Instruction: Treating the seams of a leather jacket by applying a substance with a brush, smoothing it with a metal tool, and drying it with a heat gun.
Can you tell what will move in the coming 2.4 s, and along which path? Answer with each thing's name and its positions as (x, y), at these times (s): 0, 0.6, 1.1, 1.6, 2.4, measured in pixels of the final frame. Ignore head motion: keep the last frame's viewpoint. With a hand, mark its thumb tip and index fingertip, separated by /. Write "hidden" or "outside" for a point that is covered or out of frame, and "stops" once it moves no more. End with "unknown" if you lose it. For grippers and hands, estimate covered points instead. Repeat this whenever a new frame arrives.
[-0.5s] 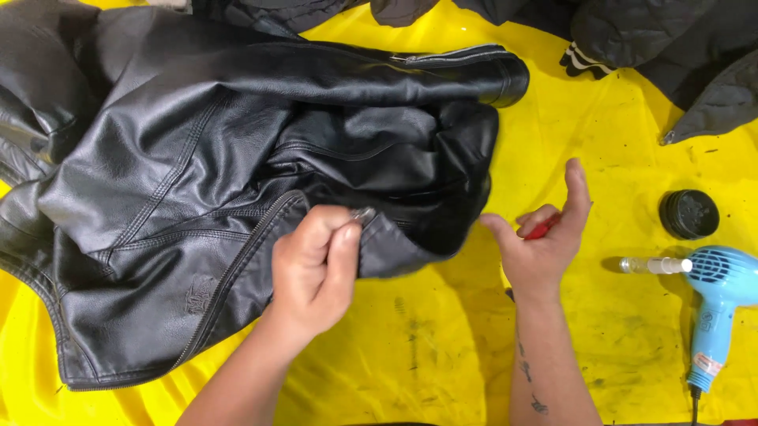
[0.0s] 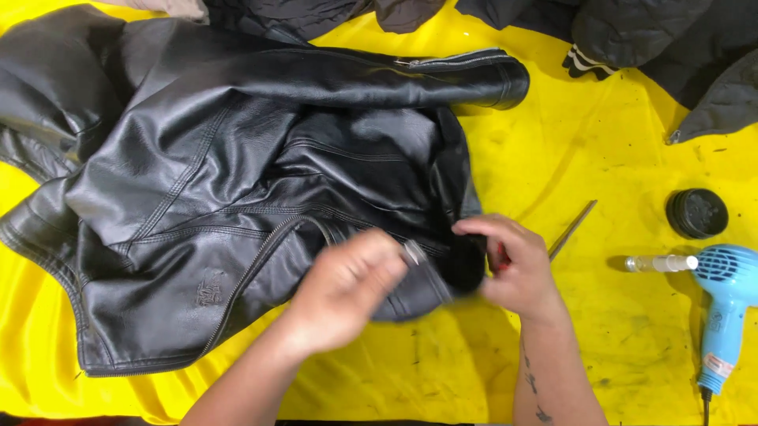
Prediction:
small red-handled snips: (502, 257) (507, 241) (508, 238) (494, 256) (419, 352)
left hand: (402, 263)/(393, 281) (349, 203)/(359, 212) (346, 206)/(359, 219) (373, 221)/(375, 235) (408, 227)/(402, 231)
right hand: (459, 261)/(457, 228) (482, 224)/(481, 236) (482, 225)/(481, 229) (449, 250)/(461, 237) (367, 362)/(391, 335)

